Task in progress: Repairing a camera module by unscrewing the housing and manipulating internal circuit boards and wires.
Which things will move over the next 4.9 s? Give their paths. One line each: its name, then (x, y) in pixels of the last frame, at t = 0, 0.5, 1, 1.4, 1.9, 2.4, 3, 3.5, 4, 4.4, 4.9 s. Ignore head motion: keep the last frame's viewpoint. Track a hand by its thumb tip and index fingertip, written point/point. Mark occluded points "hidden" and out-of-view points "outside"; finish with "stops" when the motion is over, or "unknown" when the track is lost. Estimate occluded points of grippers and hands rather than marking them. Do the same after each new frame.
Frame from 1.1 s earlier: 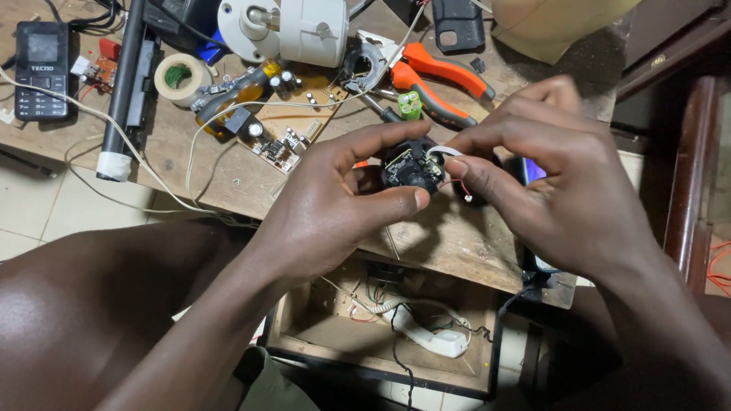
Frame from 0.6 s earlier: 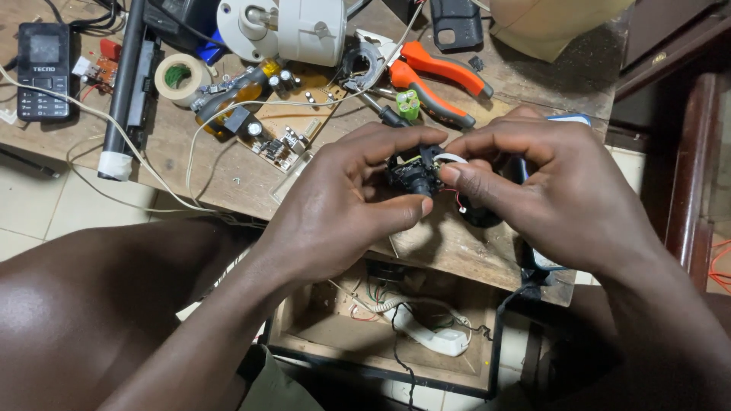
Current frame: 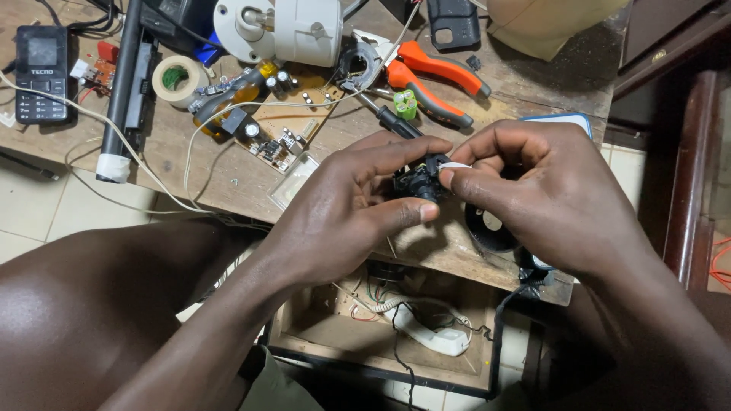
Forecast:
black camera module with circuit board and wires: (420, 179) (422, 180) (428, 181) (434, 166) (439, 156) (446, 153) (444, 161) (440, 162) (437, 155) (433, 160) (429, 160)
black ring-shaped camera housing: (492, 224) (492, 226) (500, 227) (483, 206) (477, 199) (486, 202) (485, 207) (476, 207) (467, 207) hidden hidden
left hand: (436, 209)/(450, 141) (440, 208)/(451, 142) (444, 206)/(456, 144) (449, 179)/(460, 137) (439, 157)/(451, 114) (428, 151)/(448, 105) (434, 160)/(459, 124) (436, 149)/(455, 125) (430, 145)/(443, 121) (432, 152)/(448, 127) (427, 150)/(441, 132)
right hand: (442, 174)/(448, 175) (451, 175)/(453, 183) (459, 178)/(463, 189) (459, 165)/(450, 146) (450, 182)/(453, 134) (460, 179)/(466, 130) (460, 189)/(468, 140) (448, 198)/(464, 140) (464, 190)/(455, 136) (463, 160)/(467, 155) (463, 158)/(454, 148)

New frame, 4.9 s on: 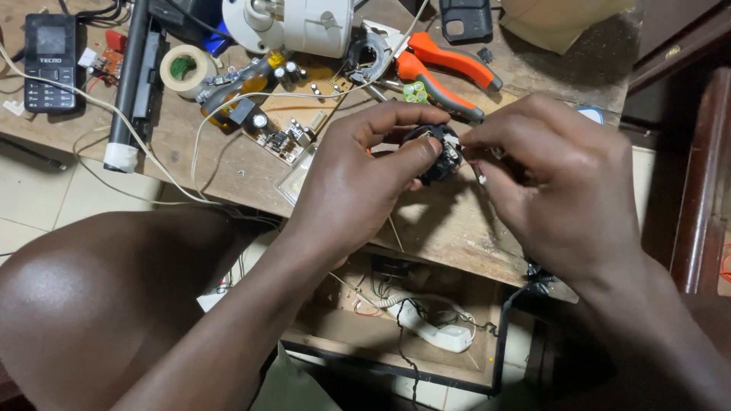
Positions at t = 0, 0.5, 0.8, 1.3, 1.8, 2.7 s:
black camera module with circuit board and wires: (439, 153) (430, 152) (428, 152) (430, 148) (433, 147) (426, 143)
right hand: (473, 151)/(465, 141) (454, 150)/(452, 147) (445, 156)/(446, 138) (438, 142)/(453, 136) (444, 138)/(455, 137) (445, 132)/(447, 138)

